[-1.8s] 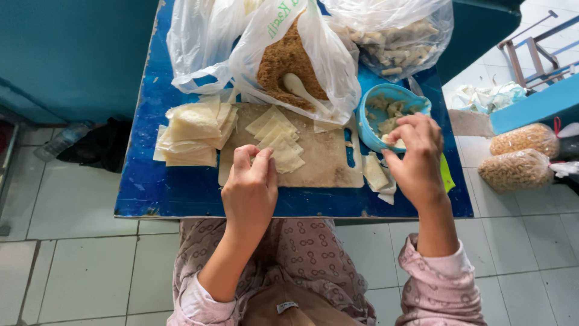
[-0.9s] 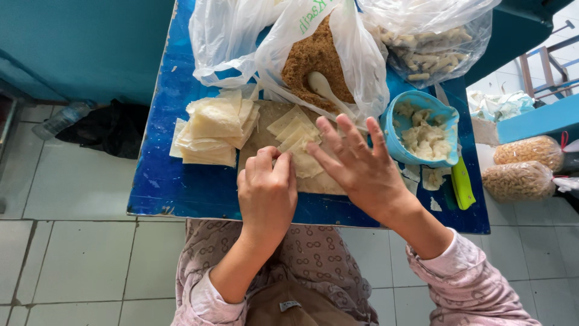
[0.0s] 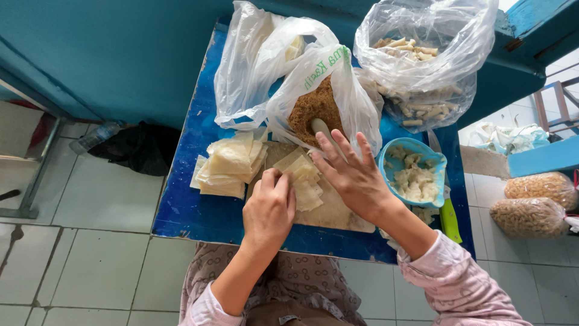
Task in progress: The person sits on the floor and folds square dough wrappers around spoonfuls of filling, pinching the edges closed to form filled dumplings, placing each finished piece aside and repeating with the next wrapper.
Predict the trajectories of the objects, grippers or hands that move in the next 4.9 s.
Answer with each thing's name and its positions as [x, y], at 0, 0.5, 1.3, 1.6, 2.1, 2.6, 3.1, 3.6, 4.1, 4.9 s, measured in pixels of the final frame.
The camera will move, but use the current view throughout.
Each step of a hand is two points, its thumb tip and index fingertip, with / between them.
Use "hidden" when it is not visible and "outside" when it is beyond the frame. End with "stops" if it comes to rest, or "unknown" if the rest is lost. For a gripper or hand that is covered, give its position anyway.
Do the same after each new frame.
thin dough wrapper: [308, 197] [308, 197] [308, 197] [308, 197] [308, 197] [308, 197] [308, 197] [305, 194] [343, 200] [343, 200]
left hand: [293, 189]/[288, 173] [295, 192]/[293, 173] [295, 194]/[294, 171] [295, 194]/[294, 172] [293, 190]/[293, 170] [289, 192]/[291, 173] [286, 184]/[290, 171] [291, 175]/[283, 172] [317, 201]/[312, 198] [318, 202]/[317, 196]
right hand: [339, 173]/[316, 153] [342, 180]/[310, 165] [332, 168]/[318, 156] [320, 160]/[302, 147] [373, 173]/[343, 152] [419, 231]/[410, 202] [420, 240]/[410, 218] [324, 201]/[316, 184] [358, 163]/[355, 148] [345, 121]/[339, 121]

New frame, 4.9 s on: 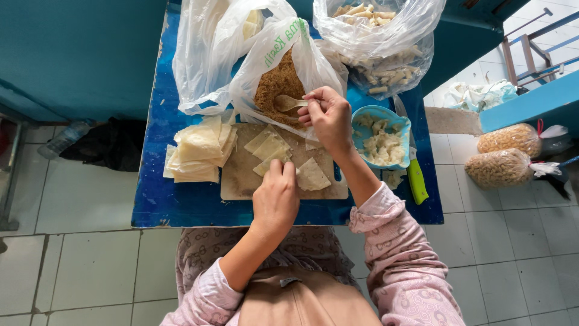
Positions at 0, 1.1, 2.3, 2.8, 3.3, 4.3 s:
white plastic spoon: [295, 103] [325, 136] [288, 101] [286, 105] stops
left hand: [291, 181]/[289, 175] [265, 171]/[255, 166] [289, 180]/[282, 174] [282, 180]/[284, 176] [302, 180]/[303, 165] [303, 173]/[300, 171]
right hand: [311, 98]/[305, 99] [362, 140]/[355, 137] [320, 139]/[309, 119] [320, 185]/[326, 183] [312, 180]/[318, 171] [311, 179]/[314, 176]

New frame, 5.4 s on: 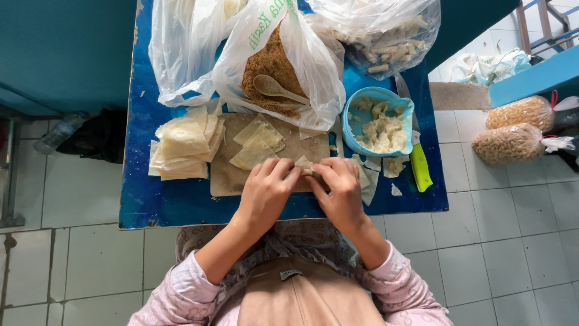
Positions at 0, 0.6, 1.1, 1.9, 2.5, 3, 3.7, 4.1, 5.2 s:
white plastic spoon: [278, 90] [278, 90] [278, 90] [278, 90] [278, 90] [278, 90] [297, 87] [295, 164] [283, 94]
thin dough wrapper: [248, 158] [248, 158] [248, 158] [248, 158] [248, 158] [248, 158] [261, 174] [261, 182] [262, 172]
left hand: [291, 182]/[297, 169] [296, 168]/[300, 159] [268, 160]/[273, 136] [247, 136]/[241, 139] [246, 143]/[242, 140] [278, 172]/[270, 170] [265, 173]/[262, 162] [264, 180]/[256, 163] [272, 185]/[270, 180]
right hand: [309, 178]/[312, 167] [308, 170]/[308, 161] [305, 164]/[307, 149] [304, 115]/[301, 111] [316, 157]/[301, 142] [296, 88]/[299, 85] [312, 81]/[313, 83] [318, 162]/[317, 158] [295, 177]/[301, 174]

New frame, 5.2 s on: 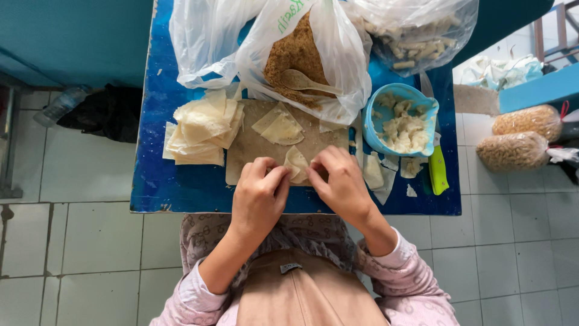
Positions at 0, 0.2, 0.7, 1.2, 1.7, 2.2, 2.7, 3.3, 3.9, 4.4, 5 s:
thin dough wrapper: [296, 166] [295, 165] [289, 166] [290, 164] [293, 161] [289, 161] [288, 157] [289, 156] [289, 154] stops
left hand: [287, 177]/[285, 172] [289, 176]/[285, 172] [283, 178]/[281, 164] [277, 192]/[285, 173] [287, 170]/[281, 166] [282, 172]/[277, 169] [280, 167]/[278, 164] [279, 163]/[275, 159] [276, 172]/[277, 147] [273, 168]/[276, 138] [280, 171]/[277, 128]
right hand: [310, 170]/[316, 168] [315, 164]/[314, 159] [299, 176]/[297, 169] [300, 173]/[302, 171] [298, 177]/[300, 171] [298, 173]/[299, 168] [297, 170]/[294, 163] [295, 169]/[294, 161] [297, 159]/[296, 151] [292, 160]/[290, 149] [294, 158]/[291, 146]

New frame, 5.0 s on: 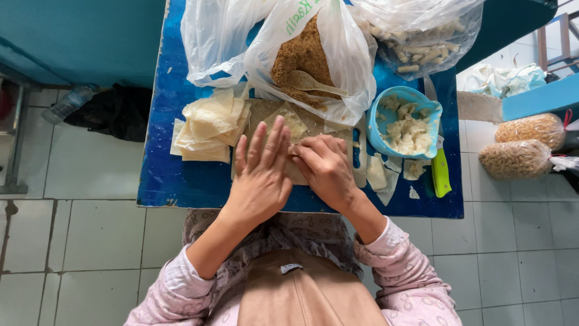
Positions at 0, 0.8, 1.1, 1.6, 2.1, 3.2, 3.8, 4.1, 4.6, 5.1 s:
white plastic spoon: [314, 84] [314, 84] [314, 84] [314, 84] [324, 86] [305, 162] [318, 80] [325, 88] stops
thin dough wrapper: [293, 124] [293, 124] [286, 128] [300, 158] [300, 158] [291, 160] stops
left hand: [284, 170]/[282, 128] [273, 116]/[269, 116] [275, 119]/[268, 123] [282, 150]/[270, 144] [292, 158]/[285, 153] [281, 167]/[274, 148] [287, 161]/[285, 150] [287, 165]/[284, 162] stops
right hand: [298, 158]/[296, 147] outside [305, 151]/[297, 142] [337, 98]/[340, 97] [338, 92]/[341, 93] [329, 188]/[324, 176] [332, 105]/[330, 85] [301, 161]/[309, 158] [318, 147]/[316, 140] [307, 157]/[308, 151]

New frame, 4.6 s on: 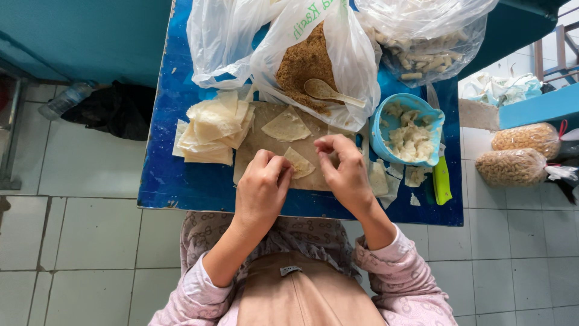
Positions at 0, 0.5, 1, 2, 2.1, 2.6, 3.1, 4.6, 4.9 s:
thin dough wrapper: [298, 164] [297, 163] [294, 161] [294, 157] [293, 157] [292, 153] [292, 165] hidden hidden
left hand: [292, 170]/[285, 167] [293, 168]/[289, 166] [292, 170]/[292, 163] [289, 167]/[285, 165] [287, 168]/[282, 166] [285, 167]/[285, 159] [276, 187]/[280, 158] [280, 127]/[274, 123] [281, 122]/[277, 108]
right hand: [321, 152]/[319, 144] [309, 161]/[311, 155] [303, 166]/[305, 160] [303, 167]/[304, 162] [301, 161]/[304, 158] [300, 164]/[301, 158] [306, 180]/[302, 156] outside [306, 141]/[306, 138]

